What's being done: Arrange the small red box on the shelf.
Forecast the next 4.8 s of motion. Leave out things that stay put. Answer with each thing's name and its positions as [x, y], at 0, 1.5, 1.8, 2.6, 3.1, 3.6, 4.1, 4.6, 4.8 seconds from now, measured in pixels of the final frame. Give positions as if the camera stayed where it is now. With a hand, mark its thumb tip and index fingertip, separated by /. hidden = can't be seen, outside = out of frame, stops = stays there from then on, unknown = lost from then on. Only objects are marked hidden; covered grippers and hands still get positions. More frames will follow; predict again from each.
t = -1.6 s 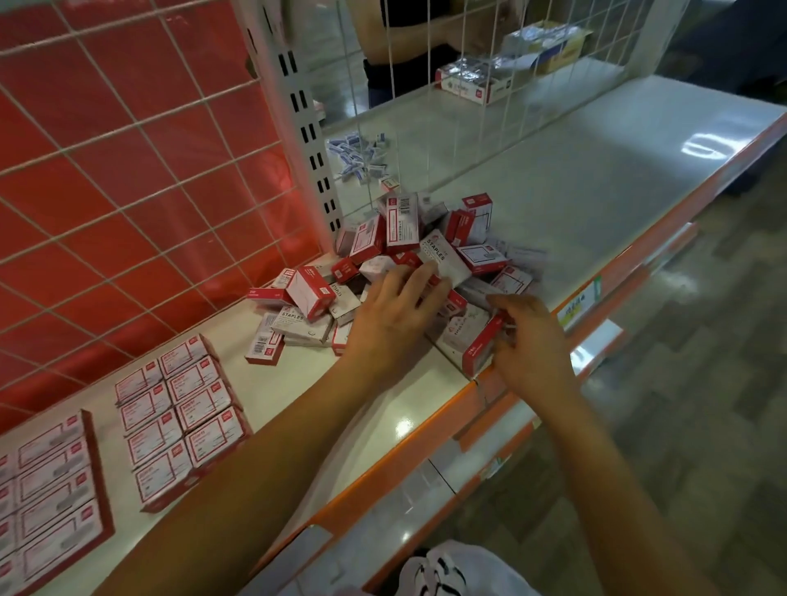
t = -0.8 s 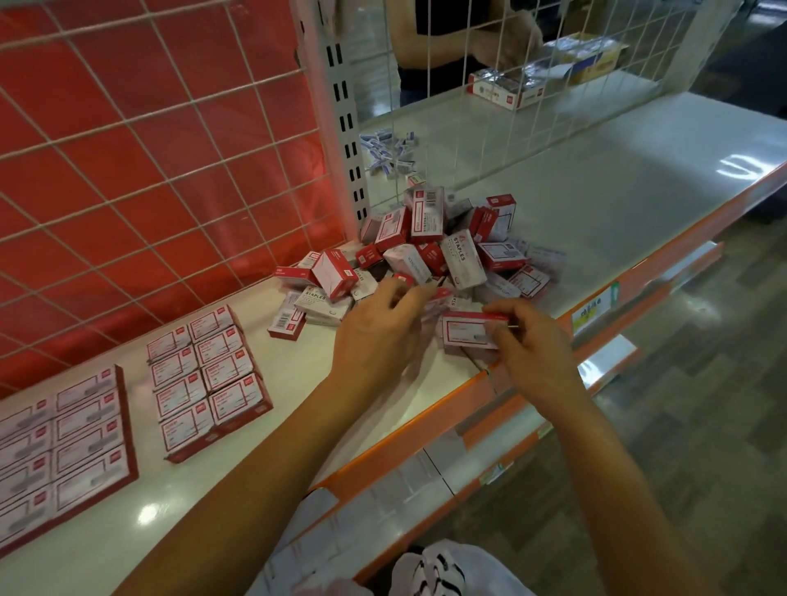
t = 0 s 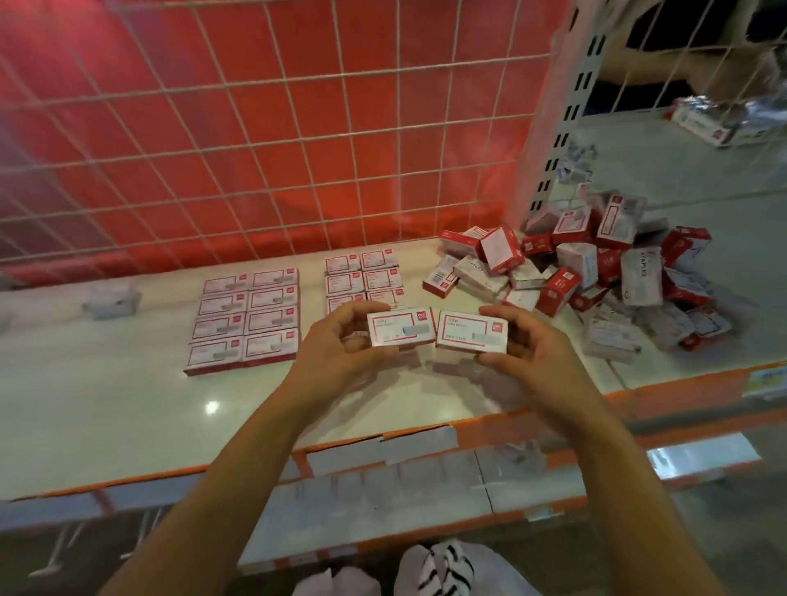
flat red and white box: [401, 327] [151, 382] [182, 390] [190, 383] [196, 382] stops
flat red and white box: [472, 332] [241, 369] [265, 386] [268, 374] stops
left hand: [398, 350]/[392, 310] [149, 401]/[137, 361] [179, 402]/[172, 365] [185, 391]/[180, 352] [190, 390]/[181, 346] [162, 324]/[172, 330] [168, 293]/[209, 299] [184, 273]/[218, 284] [187, 259]/[214, 277]
right hand: [479, 359]/[480, 312] [242, 382]/[248, 337] [265, 393]/[270, 351] [271, 380]/[285, 342] [263, 381]/[283, 340] [272, 316]/[274, 301] [270, 303]/[273, 296] [274, 297]/[279, 293] [281, 292]/[283, 279]

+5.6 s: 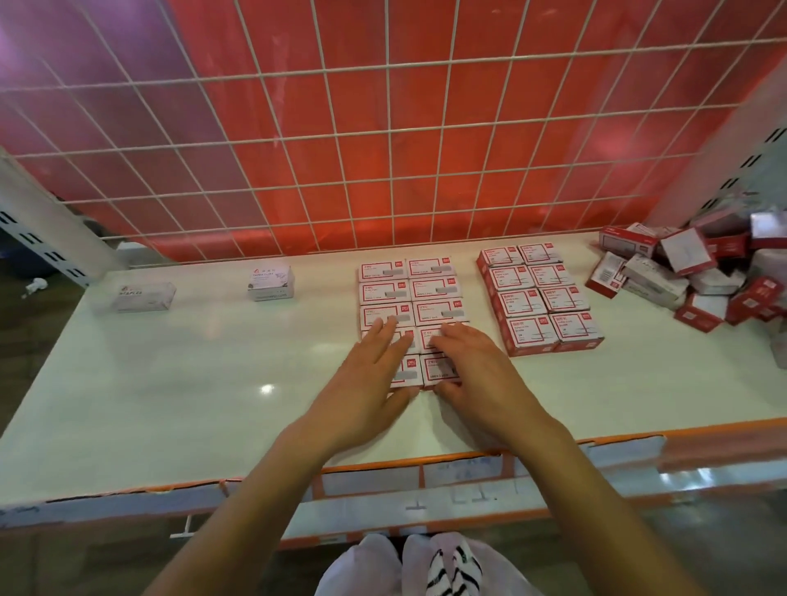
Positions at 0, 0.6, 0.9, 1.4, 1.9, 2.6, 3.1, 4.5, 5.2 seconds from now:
white staples box: [655, 276] [655, 276] [655, 276] [655, 276] [655, 276] [655, 289] [637, 272] [508, 306] [488, 287]
small red box: [687, 251] [687, 251] [687, 251] [687, 251] [687, 251] [690, 253] [711, 254] [583, 300] [564, 252]
left hand: [417, 381]/[408, 323] [423, 380]/[410, 324] [453, 361]/[444, 307] [617, 322]/[604, 268] [658, 291]/[668, 250] [661, 301]/[661, 264] [636, 285]/[629, 244] [516, 321]/[498, 280] [499, 299]/[476, 260]
right hand: [426, 375]/[423, 328] [425, 373]/[426, 328] [447, 361]/[454, 307] [606, 349]/[617, 301] [688, 284]/[707, 251] [689, 277]/[699, 239] [722, 259]/[713, 235] [565, 292]/[551, 274] [553, 272]/[554, 240]

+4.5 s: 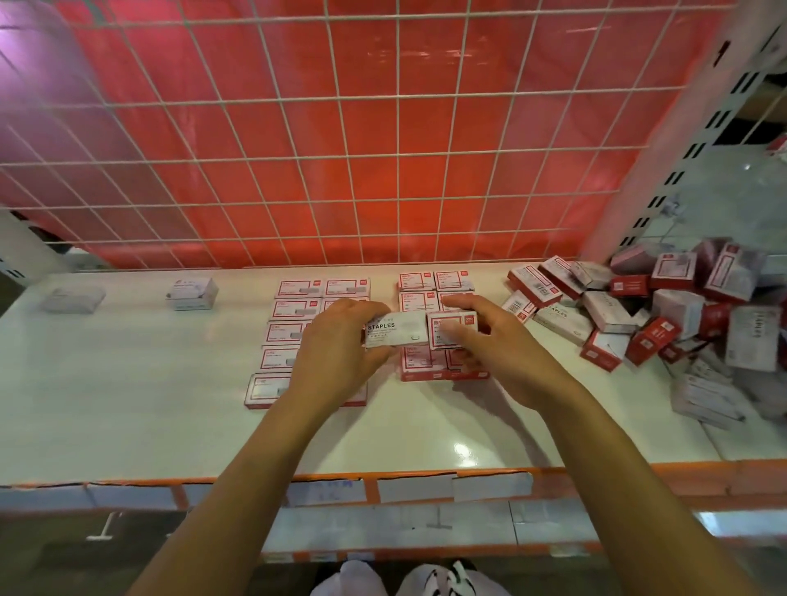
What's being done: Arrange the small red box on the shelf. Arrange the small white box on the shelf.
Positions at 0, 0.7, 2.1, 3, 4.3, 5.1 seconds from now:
white staples box: [395, 329] [383, 310] [380, 306] [251, 345] [79, 348] [84, 334]
small red box: [451, 328] [455, 281] [456, 268] [426, 276] hidden hidden
left hand: [399, 345]/[389, 304] [390, 323]/[376, 283] [389, 323]/[369, 279] [247, 362]/[238, 321] [65, 364]/[66, 328] [49, 344]/[49, 313]
right hand: [442, 319]/[437, 301] [451, 299]/[458, 268] [456, 282]/[462, 253] [280, 361]/[279, 311] [86, 359]/[103, 336] [89, 341]/[110, 324]

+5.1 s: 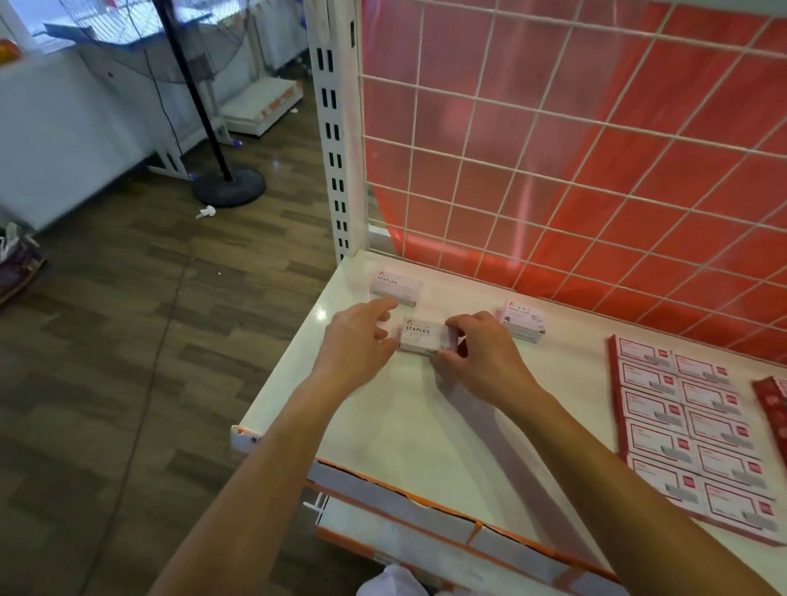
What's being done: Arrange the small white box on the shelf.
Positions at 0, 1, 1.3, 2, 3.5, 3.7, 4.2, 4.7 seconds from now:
white staples box: [425, 335] [398, 337] [388, 321] [381, 327] [389, 317] [388, 314] [409, 291] [443, 301]
left hand: [398, 336]/[396, 302] [358, 340]/[364, 307] [355, 324]/[365, 303] [359, 310]/[360, 312] [359, 324]/[371, 293] [360, 320]/[371, 285] [380, 294]/[389, 265] [378, 286]/[387, 262]
right hand: [435, 346]/[446, 331] [401, 348]/[417, 335] [397, 332]/[409, 328] [395, 350]/[404, 319] [399, 331]/[412, 305] [401, 327]/[412, 303] [420, 306]/[431, 282] [463, 307]/[465, 299]

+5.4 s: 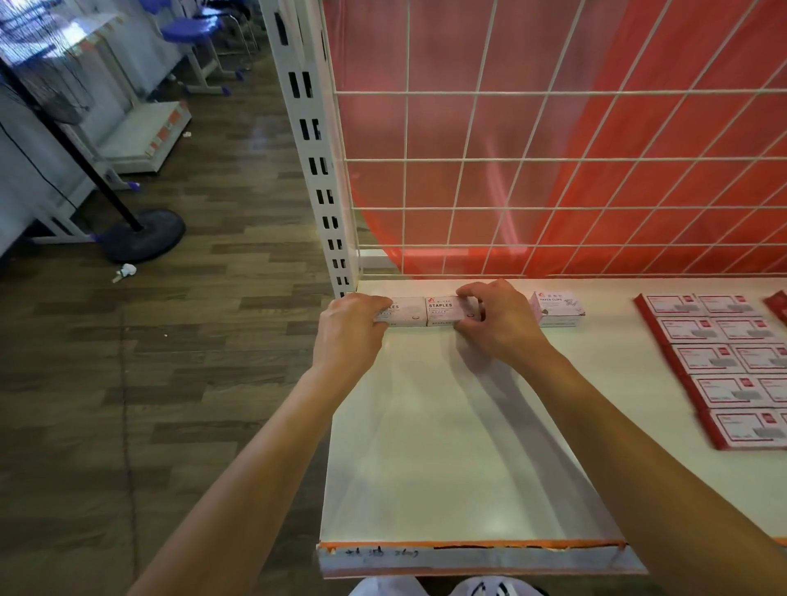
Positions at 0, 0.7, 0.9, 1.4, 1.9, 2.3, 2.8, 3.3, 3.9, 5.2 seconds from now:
left hand: [380, 315]/[384, 291] [379, 322]/[374, 284] [378, 338]/[369, 303] [468, 370]/[460, 336] [752, 429]/[723, 390] outside outside outside outside outside
right hand: [452, 317]/[455, 287] [465, 328]/[476, 293] [475, 339]/[481, 304] [503, 364]/[504, 338] [756, 436]/[750, 402] outside outside outside outside outside

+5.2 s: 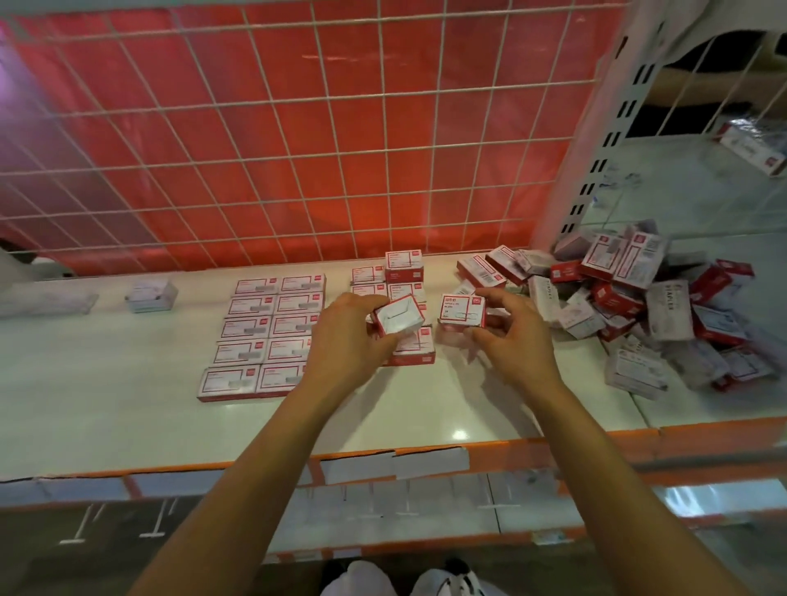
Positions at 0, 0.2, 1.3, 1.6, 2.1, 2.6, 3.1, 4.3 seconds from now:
small red box: [398, 316] [373, 315] [356, 304] [358, 302] [361, 295] [366, 303] [382, 308] [412, 306]
small red box: [462, 310] [437, 304] [404, 280] [401, 280] stops
left hand: [409, 329]/[394, 289] [377, 328]/[366, 291] [360, 315]/[348, 282] [360, 314]/[349, 279] [352, 289]/[348, 274] [337, 271]/[358, 296] [352, 286]/[368, 308] [380, 317]/[375, 303]
right hand: [466, 327]/[473, 286] [440, 314]/[453, 280] [418, 292]/[425, 266] [415, 293]/[424, 265] [414, 289]/[420, 262] [382, 314]/[383, 271] [394, 323]/[393, 278] [426, 310]/[418, 288]

